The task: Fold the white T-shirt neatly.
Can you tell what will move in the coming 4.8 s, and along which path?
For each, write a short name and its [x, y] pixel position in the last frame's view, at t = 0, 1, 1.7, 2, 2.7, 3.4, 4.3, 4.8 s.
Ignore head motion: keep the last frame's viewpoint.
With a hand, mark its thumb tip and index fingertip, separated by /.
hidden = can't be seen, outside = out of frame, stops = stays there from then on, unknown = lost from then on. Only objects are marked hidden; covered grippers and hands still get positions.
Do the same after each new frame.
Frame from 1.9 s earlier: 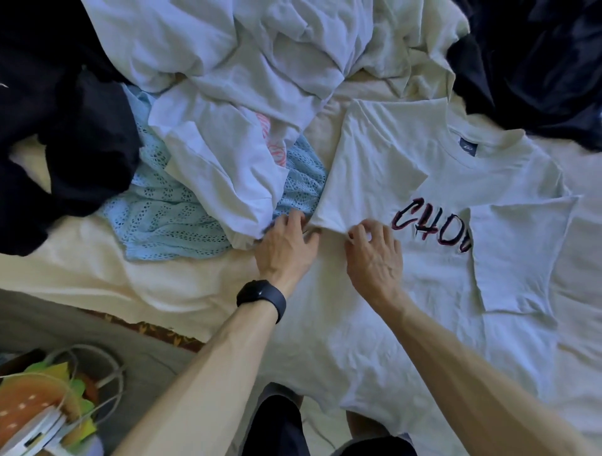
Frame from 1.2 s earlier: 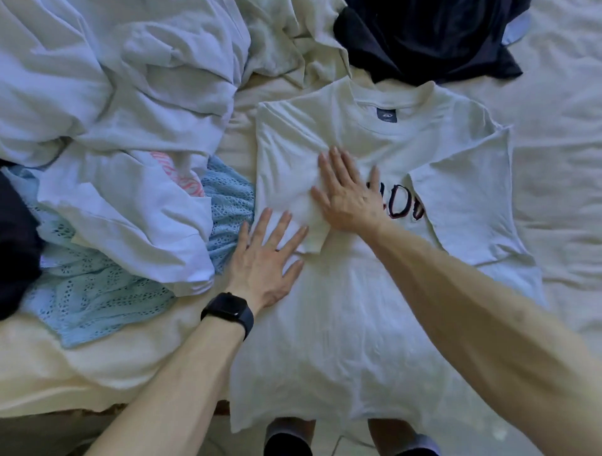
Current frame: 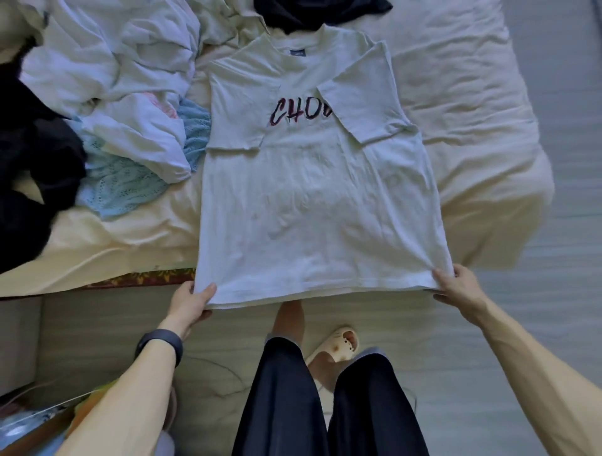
white T-shirt with dark red lettering: [318, 174] [317, 237] [307, 143] [312, 135] [312, 134] [303, 100] [334, 107] [314, 141]
left hand: [215, 284]/[209, 286] [133, 364]/[150, 345] [173, 100]/[175, 111] [187, 93]/[187, 107] [216, 90]/[196, 84] [417, 67]/[406, 56] [401, 114]/[402, 86] [320, 185]/[311, 162]
right hand: [435, 269]/[433, 271] [522, 334]/[522, 318] [440, 77]/[439, 85] [420, 63]/[420, 73] [405, 83]/[407, 91] [408, 150]/[416, 150] [438, 173]/[449, 173] [393, 132]/[406, 116]

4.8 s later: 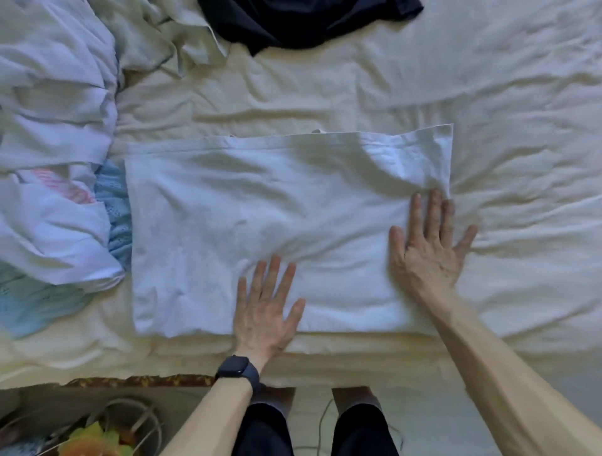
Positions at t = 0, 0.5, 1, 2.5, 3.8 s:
white T-shirt with dark red lettering: [290, 233] [296, 235] [267, 239] [290, 235] [292, 233]
left hand: [296, 300]/[284, 263] [141, 318]/[140, 327] [136, 321]/[134, 326] [130, 302]/[120, 274] [427, 332]/[444, 332]
right hand: [401, 230]/[422, 199] [203, 347]/[206, 291] [228, 352]/[234, 299] [285, 318]/[299, 278] [452, 234]/[453, 239]

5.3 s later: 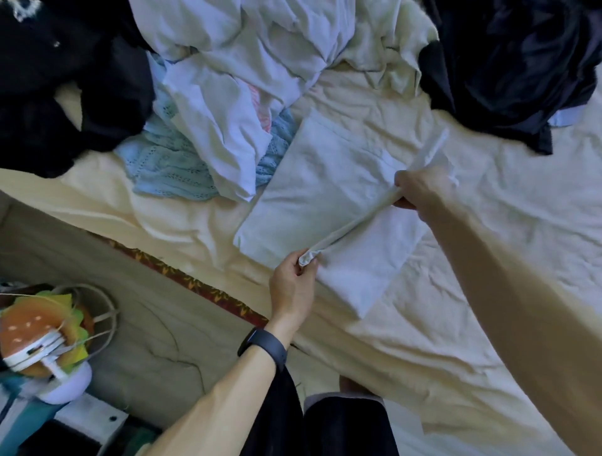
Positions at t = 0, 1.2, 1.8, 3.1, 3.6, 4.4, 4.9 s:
white T-shirt with dark red lettering: [343, 212] [311, 197] [322, 209] [341, 347] [327, 318] [324, 302] [328, 325]
left hand: [314, 256]/[319, 253] [248, 235]/[234, 221] [264, 234]/[260, 236] [269, 413]/[273, 373] [252, 372]/[260, 365] [249, 330]/[296, 354] [275, 372]/[292, 347]
right hand: [403, 182]/[404, 183] [333, 205]/[336, 206] [341, 283]/[340, 288] [394, 410]/[393, 402] [373, 403]/[371, 396] [369, 374]/[352, 352] [383, 357]/[388, 375]

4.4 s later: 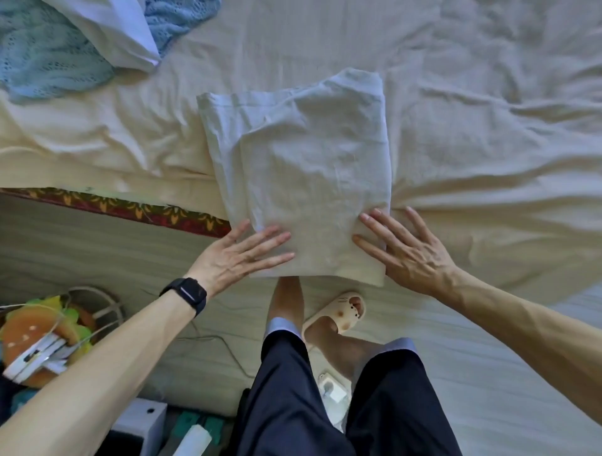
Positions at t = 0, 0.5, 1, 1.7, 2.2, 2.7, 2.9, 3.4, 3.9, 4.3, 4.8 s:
white T-shirt with dark red lettering: [306, 179] [305, 176] [310, 148] [305, 154] [305, 155] [302, 160] [300, 161] [301, 156] [301, 151] [304, 155] [307, 135]
left hand: [225, 241]/[289, 252] [258, 266]/[271, 229] [223, 131]/[230, 152] [229, 97]/[218, 123] [227, 93]/[201, 92] [293, 137]/[290, 98] [294, 139]/[290, 100] [238, 117]/[197, 111] [238, 112]/[232, 129] [243, 112]/[242, 121] [242, 61]/[233, 55]
right hand: [393, 255]/[361, 229] [389, 186]/[405, 215] [392, 112]/[385, 139] [373, 78]/[379, 108] [376, 75]/[380, 103] [320, 122]/[327, 89] [320, 126]/[331, 90] [361, 119]/[385, 107] [369, 95]/[373, 106] [379, 111]/[376, 113] [407, 93]/[404, 91]

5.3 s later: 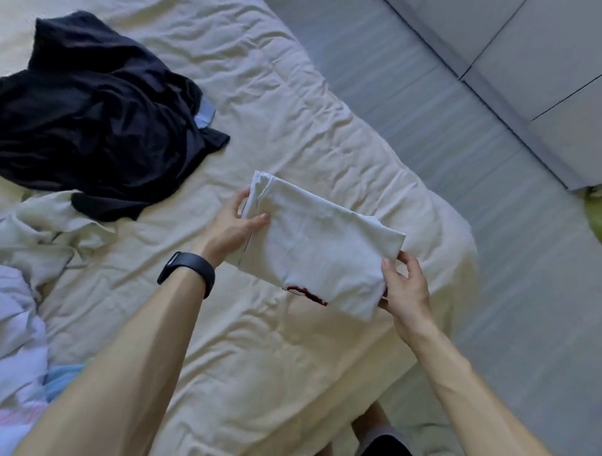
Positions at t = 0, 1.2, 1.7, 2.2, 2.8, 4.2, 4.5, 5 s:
white T-shirt with dark red lettering: [318, 244] [352, 165] [345, 171] [358, 165] stops
white T-shirt with pink script: [19, 428] [19, 428] [19, 428] [19, 428] [19, 428] outside outside outside
left hand: [269, 213]/[262, 188] [351, 162]/[349, 136] [349, 163]/[349, 137] [241, 292]/[218, 257] outside outside unknown
right hand: [386, 259]/[388, 252] [375, 189]/[397, 169] [343, 200]/[360, 169] [349, 275]/[343, 250] outside unknown

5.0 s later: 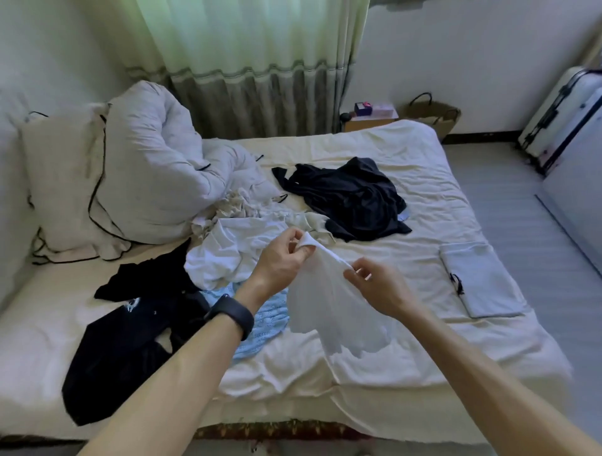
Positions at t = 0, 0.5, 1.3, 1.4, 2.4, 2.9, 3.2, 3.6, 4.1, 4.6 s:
white T-shirt with pink script: [334, 301] [277, 263] [349, 269] [350, 257] [335, 298] [337, 299] [360, 301] [359, 316] [338, 340] [345, 374]
left hand: [311, 244]/[306, 250] [219, 175]/[214, 175] [320, 260]/[309, 251] [317, 233]/[310, 236] [308, 284]/[298, 271] [302, 238]/[295, 245] [310, 235]/[294, 237] [328, 311]/[326, 308] [303, 332]/[294, 332] [268, 336]/[259, 340]
right hand: [345, 272]/[347, 274] [349, 278]/[354, 285] [376, 209]/[381, 218] [389, 216]/[393, 222] [429, 278]/[413, 276] [406, 283]/[409, 282] [435, 244]/[436, 246] [460, 265]/[454, 264] [450, 296]/[450, 294] [472, 354]/[471, 349]

